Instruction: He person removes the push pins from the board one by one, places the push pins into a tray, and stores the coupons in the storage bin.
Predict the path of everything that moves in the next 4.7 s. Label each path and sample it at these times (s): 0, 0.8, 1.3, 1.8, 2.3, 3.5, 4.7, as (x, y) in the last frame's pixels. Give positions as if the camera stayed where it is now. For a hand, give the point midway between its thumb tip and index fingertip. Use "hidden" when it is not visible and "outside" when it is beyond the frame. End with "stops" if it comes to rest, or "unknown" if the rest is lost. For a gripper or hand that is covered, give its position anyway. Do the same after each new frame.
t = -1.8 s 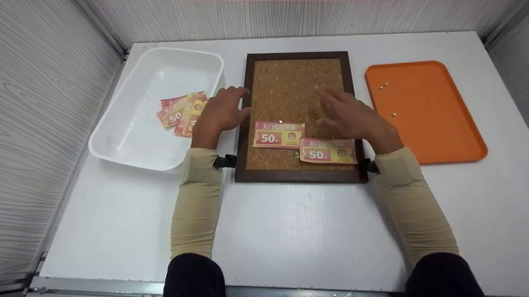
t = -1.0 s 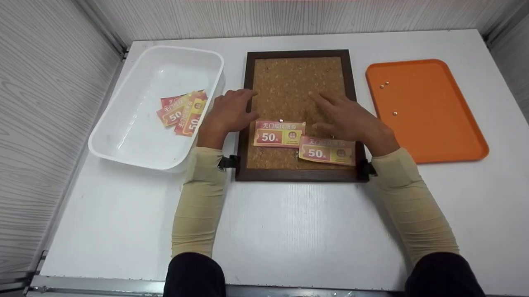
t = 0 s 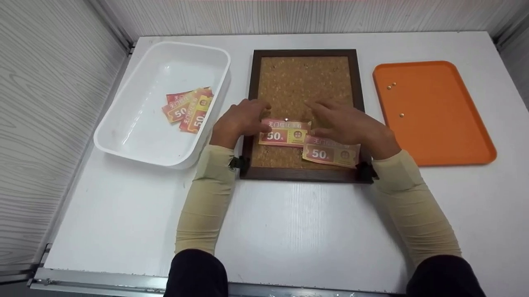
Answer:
right hand: (303, 114) (294, 125) (286, 124) (283, 121) (282, 118) (285, 114) (287, 113)

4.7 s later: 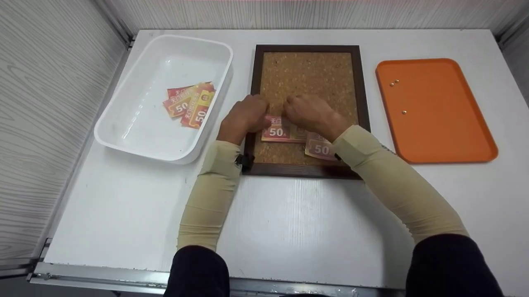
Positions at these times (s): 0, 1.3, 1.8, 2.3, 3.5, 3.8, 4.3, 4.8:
red and yellow coupon: (284, 130) (285, 130) (285, 130) (285, 129) (284, 121) (284, 117) (285, 109) (283, 104)
left hand: (264, 115) (263, 115) (264, 115) (263, 112) (265, 99) (265, 97) (265, 90) (264, 86)
right hand: (289, 109) (288, 110) (287, 111) (285, 112) (296, 102) (303, 100) (311, 97) (322, 95)

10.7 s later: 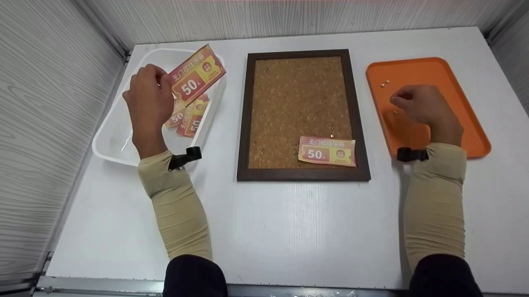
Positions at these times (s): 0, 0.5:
red and yellow coupon: (197, 76) (187, 83)

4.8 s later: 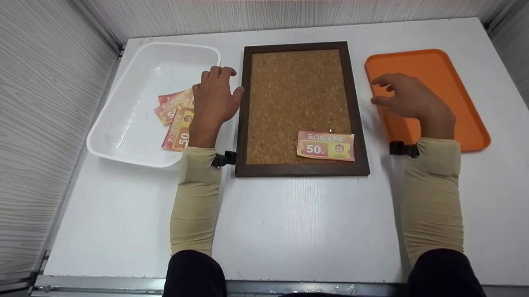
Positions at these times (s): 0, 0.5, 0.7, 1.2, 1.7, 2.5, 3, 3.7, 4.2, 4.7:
left hand: (236, 76) (246, 72) (250, 71) unknown
right hand: (368, 87) (361, 78) (360, 77) (353, 80) (335, 97) (320, 122) (323, 128) stops

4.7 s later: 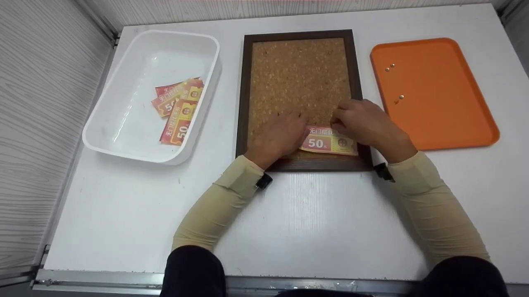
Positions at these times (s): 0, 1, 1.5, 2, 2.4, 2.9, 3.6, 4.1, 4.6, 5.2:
red and yellow coupon: (329, 140) (329, 140) (329, 140) (329, 141) (329, 141) (329, 140) (329, 140) (329, 140) (327, 139) (317, 121)
left hand: (303, 123) (302, 122) (301, 123) (300, 122) (301, 123) (299, 124) (299, 126) (301, 123) (299, 121) (293, 102)
right hand: (329, 121) (330, 120) (330, 121) (329, 121) (330, 121) (329, 121) (330, 119) (330, 120) (333, 119) (353, 107)

